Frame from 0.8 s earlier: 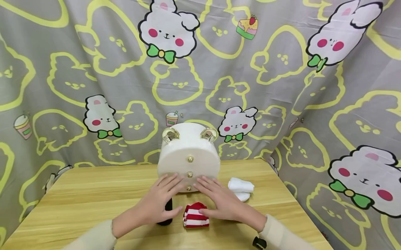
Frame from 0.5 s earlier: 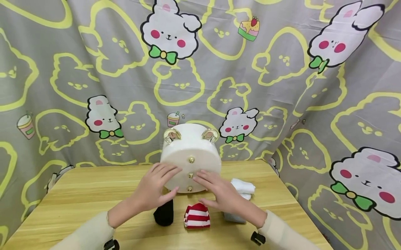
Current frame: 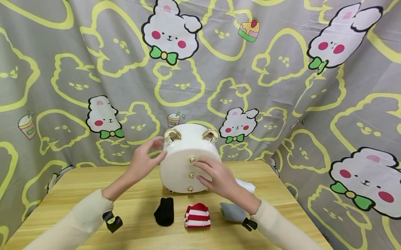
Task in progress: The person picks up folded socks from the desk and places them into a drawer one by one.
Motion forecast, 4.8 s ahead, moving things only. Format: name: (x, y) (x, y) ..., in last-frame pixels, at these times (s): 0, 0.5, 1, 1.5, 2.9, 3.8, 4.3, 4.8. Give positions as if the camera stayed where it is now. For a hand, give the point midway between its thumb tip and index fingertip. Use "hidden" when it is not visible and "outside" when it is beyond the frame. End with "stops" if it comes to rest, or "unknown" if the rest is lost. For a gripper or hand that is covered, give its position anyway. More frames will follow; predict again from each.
white top drawer with gold knob: (191, 158) (191, 158) (191, 158) (191, 158) (191, 159) (192, 166) (192, 172) (192, 174)
left hand: (165, 146) (167, 137) (169, 137) (171, 139) stops
right hand: (195, 172) (190, 164) (188, 161) (188, 161) (189, 164) (190, 176) (191, 182) (191, 185)

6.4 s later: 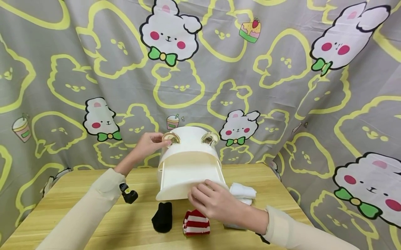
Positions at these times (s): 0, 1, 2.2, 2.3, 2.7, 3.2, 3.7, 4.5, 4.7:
folded white socks: (242, 193) (242, 193) (242, 193) (242, 193) (242, 193) (242, 193) (236, 195) (234, 197) (233, 197)
right hand: (190, 198) (200, 176) (234, 168) (234, 172) (235, 186) (235, 192) stops

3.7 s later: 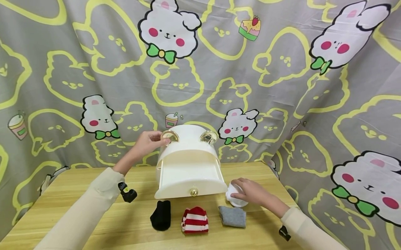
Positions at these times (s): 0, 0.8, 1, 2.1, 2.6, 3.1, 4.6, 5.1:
folded white socks: (237, 194) (237, 195) (236, 195) (234, 196) (233, 193) (233, 187) (234, 153) (227, 148)
right hand: (232, 191) (232, 190) (231, 192) (232, 196) (231, 194) (231, 187) (238, 149) (231, 142)

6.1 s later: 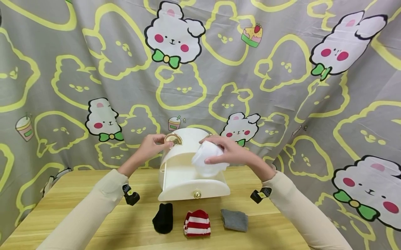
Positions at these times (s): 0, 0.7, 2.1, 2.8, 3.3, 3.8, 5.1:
folded white socks: (209, 158) (200, 169) stops
right hand: (204, 153) (195, 166) (198, 172) (198, 170) (199, 170) (199, 170) (193, 180)

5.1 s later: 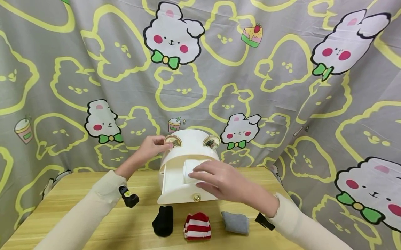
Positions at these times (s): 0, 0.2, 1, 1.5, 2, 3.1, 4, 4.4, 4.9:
white top drawer with gold knob: (194, 185) (194, 185) (194, 185) (193, 186) (193, 185) (193, 182) (192, 173) (191, 168) (192, 165)
right hand: (193, 182) (191, 192) (196, 204) (194, 204) (194, 202) (194, 196) (192, 181) (191, 175) (192, 172)

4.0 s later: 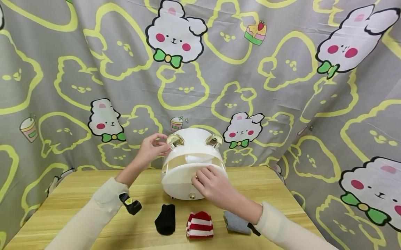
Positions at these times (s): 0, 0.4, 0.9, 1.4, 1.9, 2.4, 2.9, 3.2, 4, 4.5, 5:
white top drawer with gold knob: (194, 172) (194, 167) (194, 165) stops
right hand: (195, 180) (193, 174) (194, 171) (195, 169) (194, 168) (194, 169) (194, 169) (194, 170) (195, 182) (195, 181) (196, 179)

